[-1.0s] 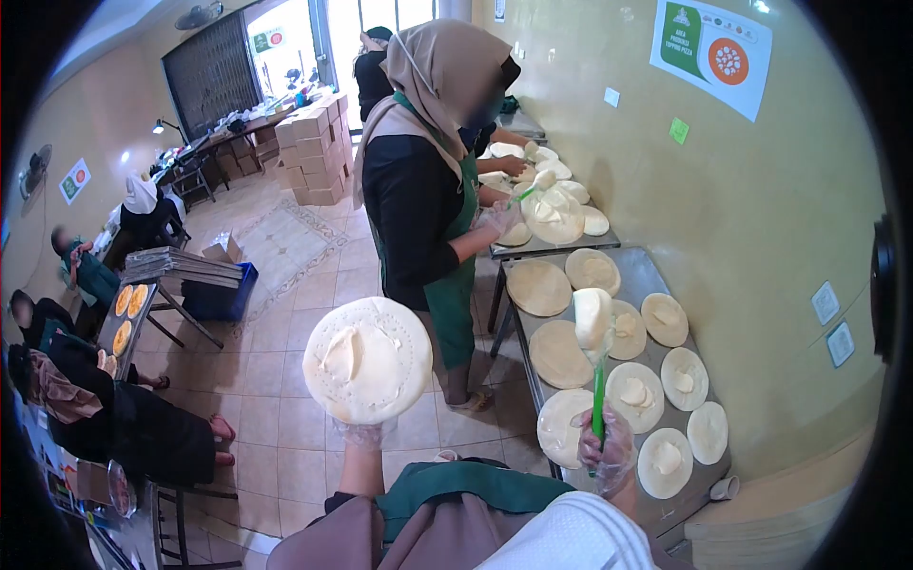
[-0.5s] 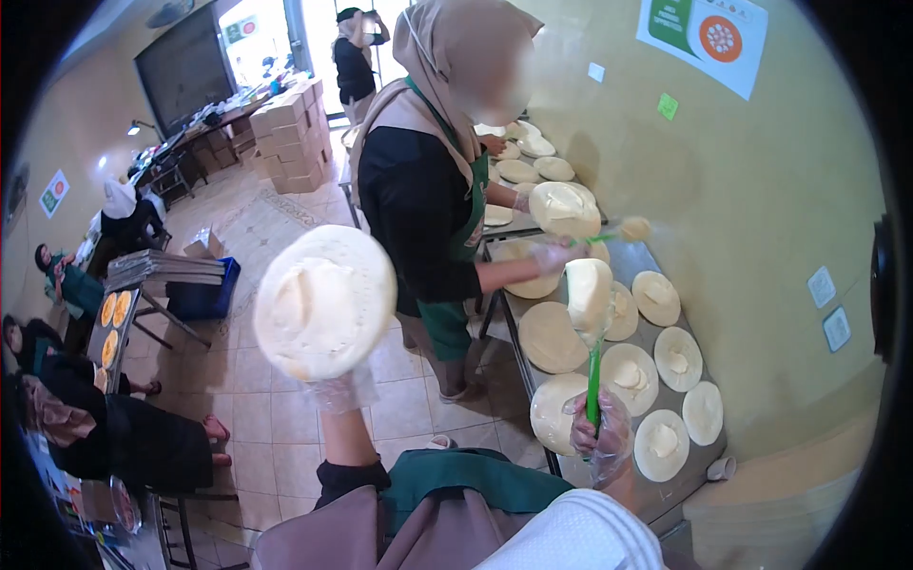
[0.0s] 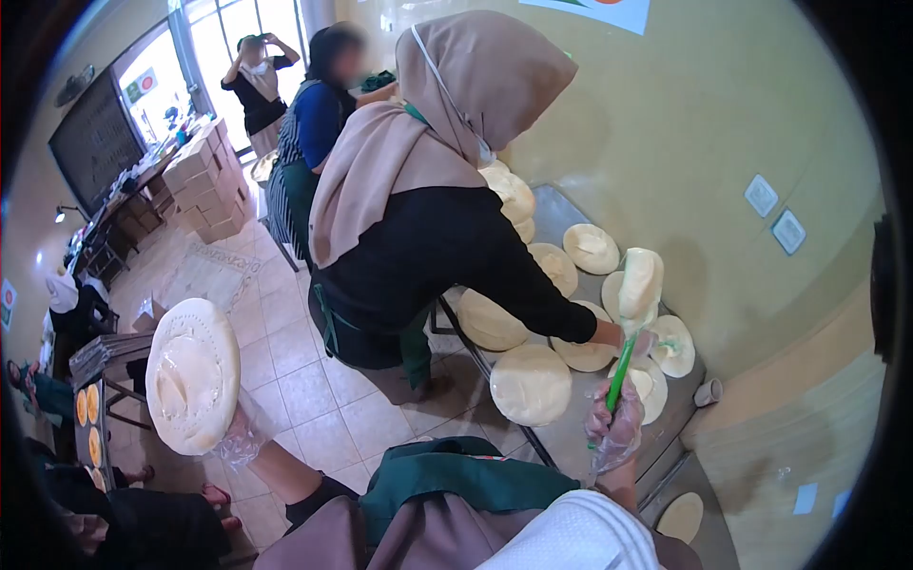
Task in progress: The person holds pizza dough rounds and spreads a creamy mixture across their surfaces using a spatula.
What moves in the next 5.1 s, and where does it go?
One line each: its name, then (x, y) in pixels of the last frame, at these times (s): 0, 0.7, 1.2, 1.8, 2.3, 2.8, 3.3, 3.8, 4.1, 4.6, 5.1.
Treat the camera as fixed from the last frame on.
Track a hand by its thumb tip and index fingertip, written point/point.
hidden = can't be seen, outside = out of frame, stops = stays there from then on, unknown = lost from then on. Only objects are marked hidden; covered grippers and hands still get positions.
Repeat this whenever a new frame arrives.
pizza dough round with cream: hidden hidden hidden (573, 315) (587, 307) (579, 303) (565, 299) (558, 304) (538, 297) (525, 289) (520, 292)
green spatula: (629, 339) (636, 350) (659, 364) (625, 361) (638, 343) (616, 357) (585, 357) (622, 345) (607, 344) stops
right hand: (631, 376)/(603, 394) (637, 381)/(611, 399) (661, 404)/(635, 416) (643, 405)/(645, 416) (646, 391)/(644, 407) (625, 401)/(622, 414) (602, 414)/(601, 418) (630, 398)/(622, 405) (617, 396)/(607, 404) stops

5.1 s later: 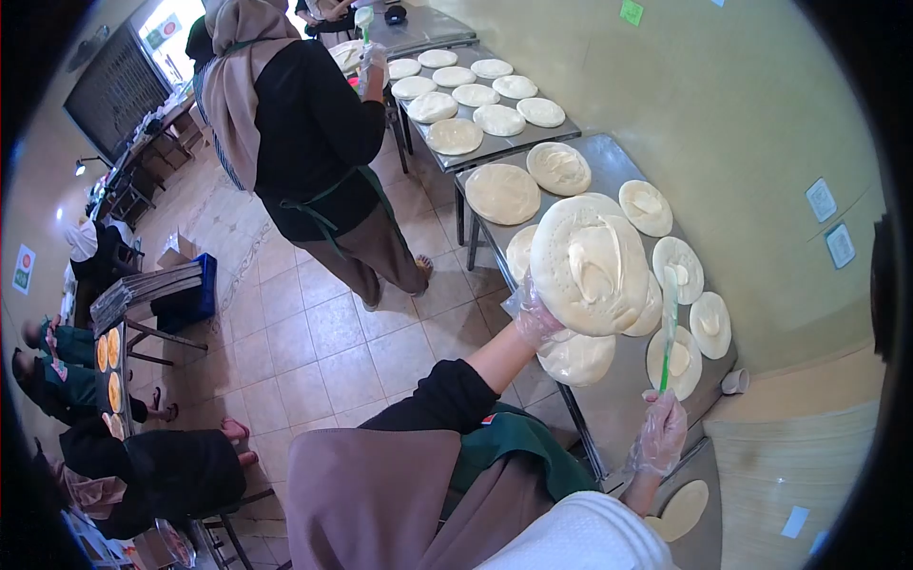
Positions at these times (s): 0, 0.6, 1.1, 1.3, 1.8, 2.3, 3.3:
pizza dough round with cream: (589, 265) (573, 266) (574, 266) (580, 280) (573, 278) (577, 275) (589, 279)
green spatula: (669, 335) (658, 336) (656, 341) (646, 335) (575, 355) (607, 358) (637, 357)
left hand: (567, 280)/(576, 239) (541, 256)/(564, 241) (547, 258)/(567, 241) (539, 263)/(574, 244) (541, 257)/(574, 250) (542, 255)/(581, 249) (554, 264)/(577, 249)
right hand: (665, 396)/(649, 402) (655, 398)/(638, 404) (653, 399)/(642, 400) (654, 392)/(645, 396) (601, 401)/(601, 413) (628, 409)/(626, 419) (657, 410)/(655, 421)

